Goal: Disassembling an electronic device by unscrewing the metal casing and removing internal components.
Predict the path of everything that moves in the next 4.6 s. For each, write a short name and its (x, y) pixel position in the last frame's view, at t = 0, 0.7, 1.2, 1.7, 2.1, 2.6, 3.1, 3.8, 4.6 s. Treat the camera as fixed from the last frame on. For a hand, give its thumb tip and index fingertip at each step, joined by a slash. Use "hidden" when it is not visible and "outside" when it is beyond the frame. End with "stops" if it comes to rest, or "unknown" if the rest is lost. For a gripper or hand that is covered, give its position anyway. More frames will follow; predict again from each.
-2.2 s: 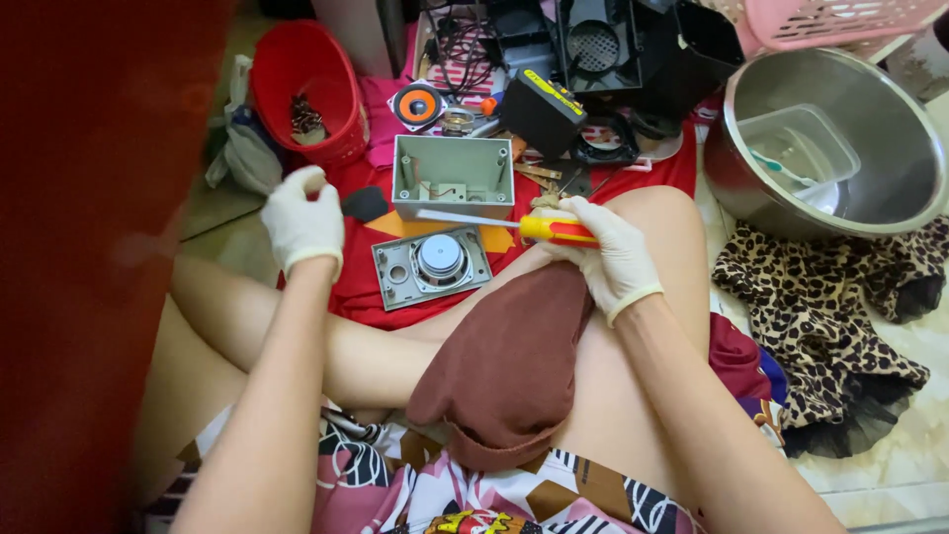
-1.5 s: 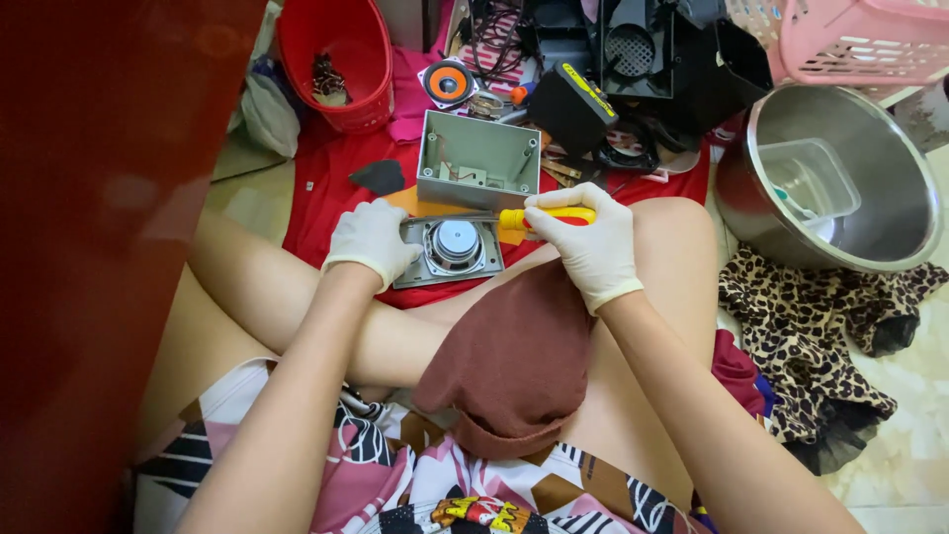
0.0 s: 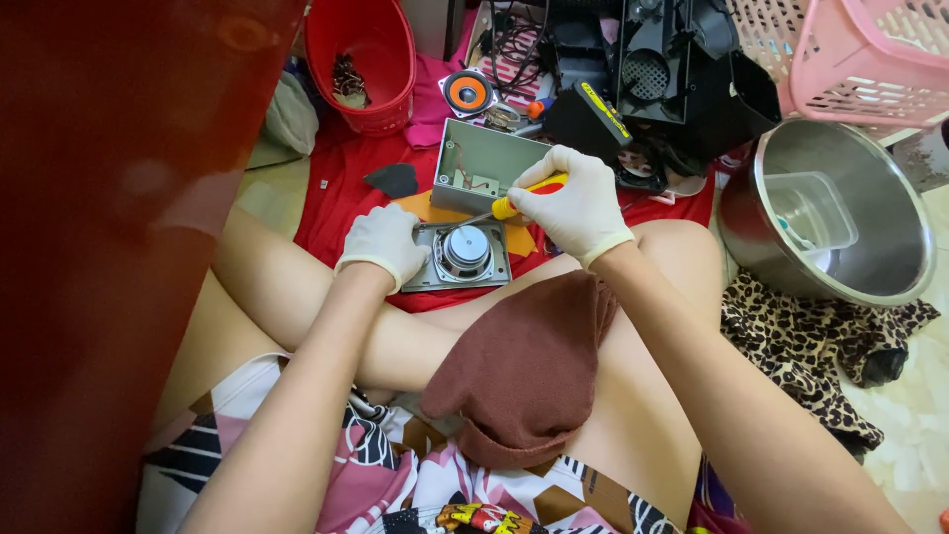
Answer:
yellow and red screwdriver: (501, 209) (469, 179) (444, 178) (451, 180) (453, 179) (451, 178) (446, 184) stops
left hand: (426, 247)/(417, 223) (421, 249)/(412, 231) (424, 248)/(413, 227) (416, 233)/(412, 215) (411, 234)/(406, 219) (406, 231)/(399, 221) (437, 221)/(415, 177) (443, 198)/(438, 182) (444, 202)/(431, 170)
right hand: (512, 194)/(524, 179) (467, 148)/(500, 144) (427, 172)/(439, 138) (451, 182)/(451, 159) (462, 186)/(451, 158) (456, 187)/(442, 162) (464, 193)/(440, 174) (429, 127)/(467, 125) (431, 156)/(441, 130)

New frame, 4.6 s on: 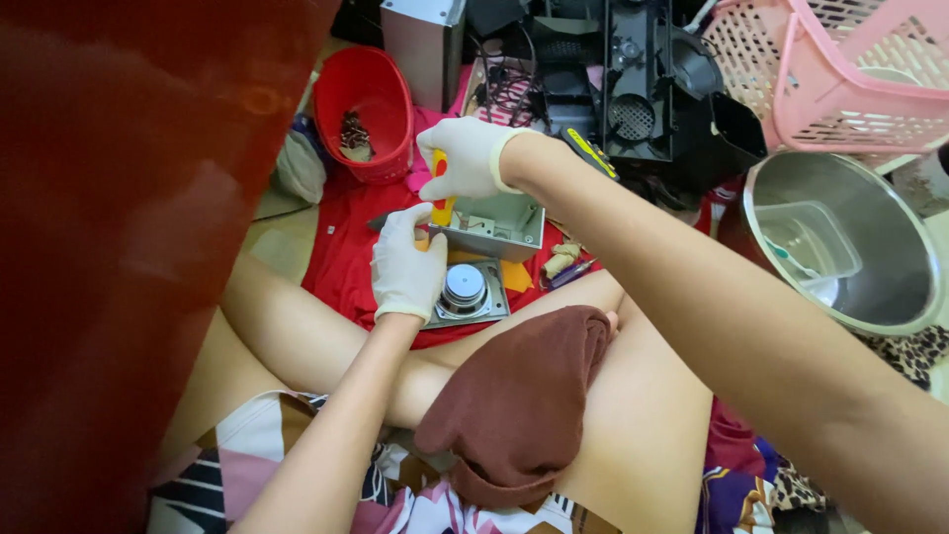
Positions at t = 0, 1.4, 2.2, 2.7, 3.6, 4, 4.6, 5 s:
left hand: (443, 236)/(430, 207) (448, 220)/(425, 202) (450, 209)/(428, 195) (442, 221)/(424, 209) (448, 213)/(427, 208) (439, 220)/(421, 215) stops
right hand: (427, 195)/(437, 171) (420, 180)/(438, 163) (428, 207)/(431, 178) (414, 178)/(425, 162) (401, 202)/(414, 163) (406, 170)/(428, 155) (456, 206)/(427, 202) (391, 167)/(441, 170)

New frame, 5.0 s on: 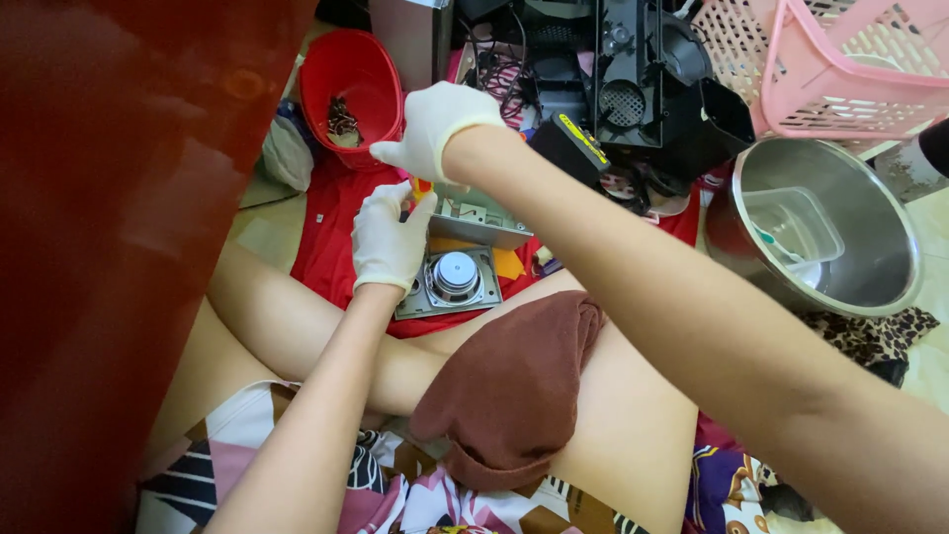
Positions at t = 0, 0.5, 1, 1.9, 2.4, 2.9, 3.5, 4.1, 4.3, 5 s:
yellow and red screwdriver: (421, 194) (413, 195) (423, 201) (420, 207) (432, 201) (429, 202) (429, 202) (434, 203) (436, 204) (442, 203)
left hand: (428, 203)/(410, 189) (431, 204)/(409, 197) (444, 203)/(418, 198) (443, 210)/(418, 202) (441, 211)/(425, 199) (445, 209)/(428, 198) (447, 205)/(432, 189) (450, 207)/(434, 201) (452, 209)/(436, 201) (456, 215)/(439, 204)
right hand: (384, 148)/(434, 152) (404, 186)/(390, 175) (402, 191)/(406, 183) (407, 198)/(398, 172) (434, 180)/(416, 175) (437, 184)/(430, 165) (418, 181)/(430, 164) (402, 160)/(445, 154) (441, 184)/(436, 162) (436, 168)/(454, 157)

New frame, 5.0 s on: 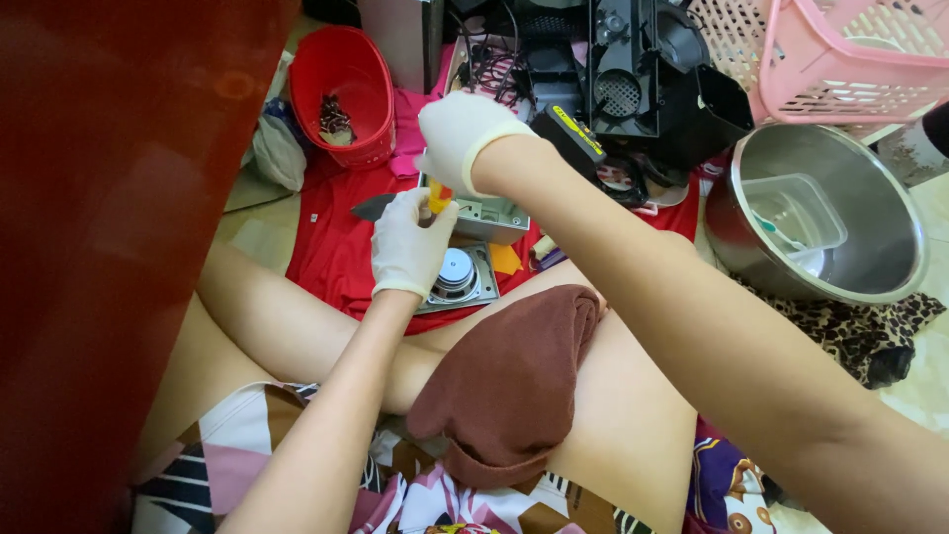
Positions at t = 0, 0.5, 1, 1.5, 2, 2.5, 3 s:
yellow and red screwdriver: (437, 200) (437, 205) (430, 206) (430, 205) (475, 199) (507, 230) (513, 234)
left hand: (452, 212)/(435, 201) (452, 214)/(435, 204) (452, 211)/(431, 208) (454, 219)/(438, 215) (374, 223)/(390, 212) (428, 255)/(425, 246) (430, 250)/(430, 244)
right hand: (431, 165)/(449, 153) (439, 179)/(433, 159) (421, 198)/(428, 163) (422, 213)/(416, 158) (476, 157)/(503, 161) (551, 195)/(554, 217) (556, 205)/(559, 224)

